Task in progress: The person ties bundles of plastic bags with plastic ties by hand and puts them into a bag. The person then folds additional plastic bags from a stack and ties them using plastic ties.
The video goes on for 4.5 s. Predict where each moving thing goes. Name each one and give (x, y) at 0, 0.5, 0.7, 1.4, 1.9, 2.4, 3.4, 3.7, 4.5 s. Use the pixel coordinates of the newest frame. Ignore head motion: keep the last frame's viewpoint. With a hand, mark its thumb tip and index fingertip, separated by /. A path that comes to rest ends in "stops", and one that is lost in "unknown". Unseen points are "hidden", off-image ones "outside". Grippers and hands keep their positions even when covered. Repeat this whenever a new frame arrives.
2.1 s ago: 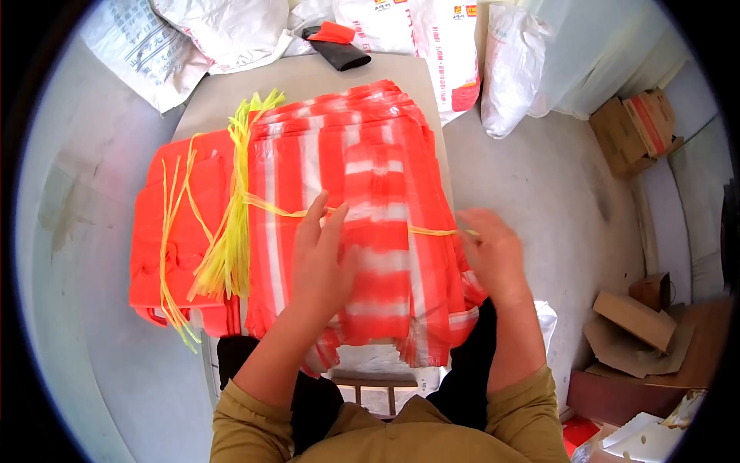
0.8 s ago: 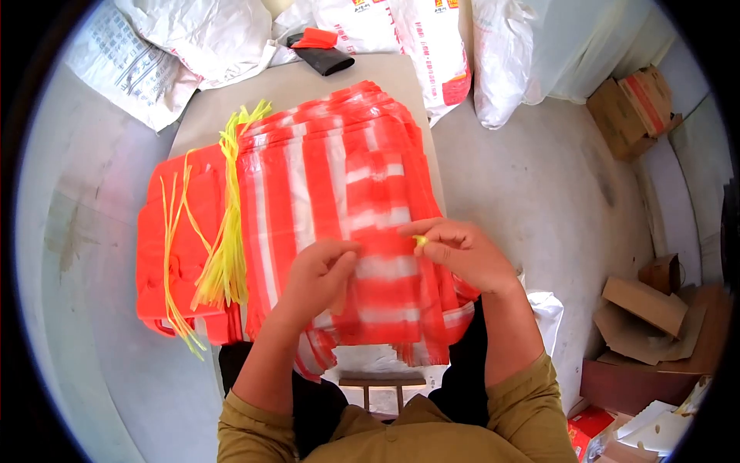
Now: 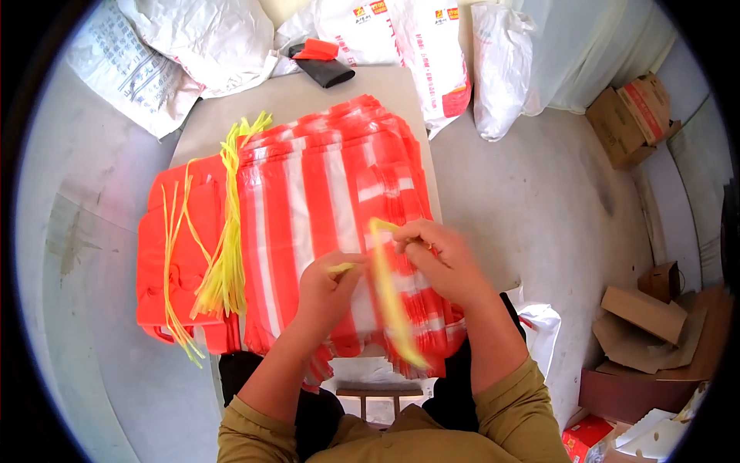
folded bundle of red and white striped plastic bags: (399, 260) (390, 265) (388, 267) (390, 267) (384, 264) stops
yellow plastic tie: (379, 229) (351, 260) (354, 254) (375, 266) (370, 261) (369, 262) (357, 260) (357, 254) (374, 267)
left hand: (360, 269)/(365, 260) (361, 270)/(355, 261) (358, 264)/(351, 264) (361, 271)/(363, 264) (336, 268)/(337, 259) (336, 275)/(335, 270) (371, 287)/(368, 275) (359, 280)/(360, 269) (358, 273)/(358, 262)
right hand: (411, 246)/(398, 244) (379, 267)/(370, 261) (378, 274)/(365, 265) (381, 267)/(375, 260) (395, 259)/(384, 250) (401, 260)/(391, 254) (365, 262)/(370, 260) (372, 261)/(373, 258) (368, 269)/(369, 262)

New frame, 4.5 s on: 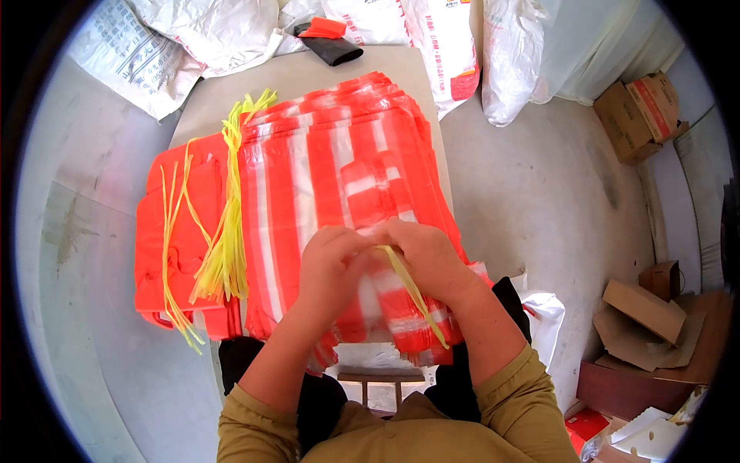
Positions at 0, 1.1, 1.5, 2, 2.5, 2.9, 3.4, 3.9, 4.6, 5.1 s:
folded bundle of red and white striped plastic bags: (391, 249) (391, 248) (391, 250) (388, 250) (387, 249) (385, 249) (392, 253) (357, 271) (410, 254) (409, 252)
yellow plastic tie: (385, 249) (370, 238) (372, 239) (377, 247) (378, 248) (375, 250) (379, 248) (360, 267) (409, 237) (381, 242)
left hand: (367, 256)/(367, 243) (366, 249)/(366, 247) (366, 250)/(363, 248) (353, 244)/(345, 246) (355, 242)/(347, 244) (355, 240)/(345, 246) (364, 276)/(360, 252) (350, 274)/(357, 251) (400, 298)/(396, 270) (400, 306)/(391, 269)
right hand: (379, 252)/(380, 243) (390, 257)/(375, 247) (386, 258)/(381, 252) (407, 265)/(407, 259) (395, 262)/(401, 259) (400, 273)/(402, 270) (421, 244)/(422, 207) (400, 241)/(405, 194) (438, 222)/(452, 175) (382, 253)/(372, 221)

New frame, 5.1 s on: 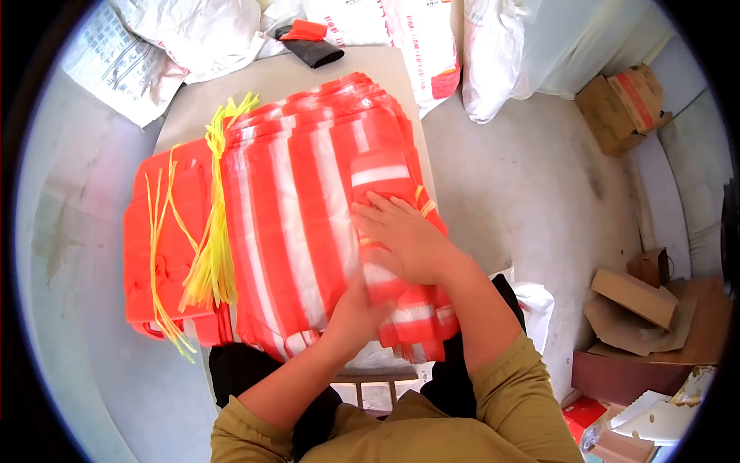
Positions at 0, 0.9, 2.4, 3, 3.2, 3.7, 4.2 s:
folded bundle of red and white striped plastic bags: (395, 249) (395, 254) (521, 346) (523, 341) stops
yellow plastic tie: (368, 241) (396, 227) (513, 339) stops
left hand: (389, 304)/(378, 267) (395, 304)/(378, 257) (469, 397)/(474, 390) (467, 397)/(473, 391) (467, 397)/(474, 392) (468, 394)/(473, 389) outside/(540, 447)
right hand: (369, 252)/(357, 220) (431, 212)/(441, 183) (505, 352)/(514, 338) (491, 357)/(502, 341) (488, 361)/(501, 342) (485, 352)/(499, 336) (522, 328)/(550, 301)

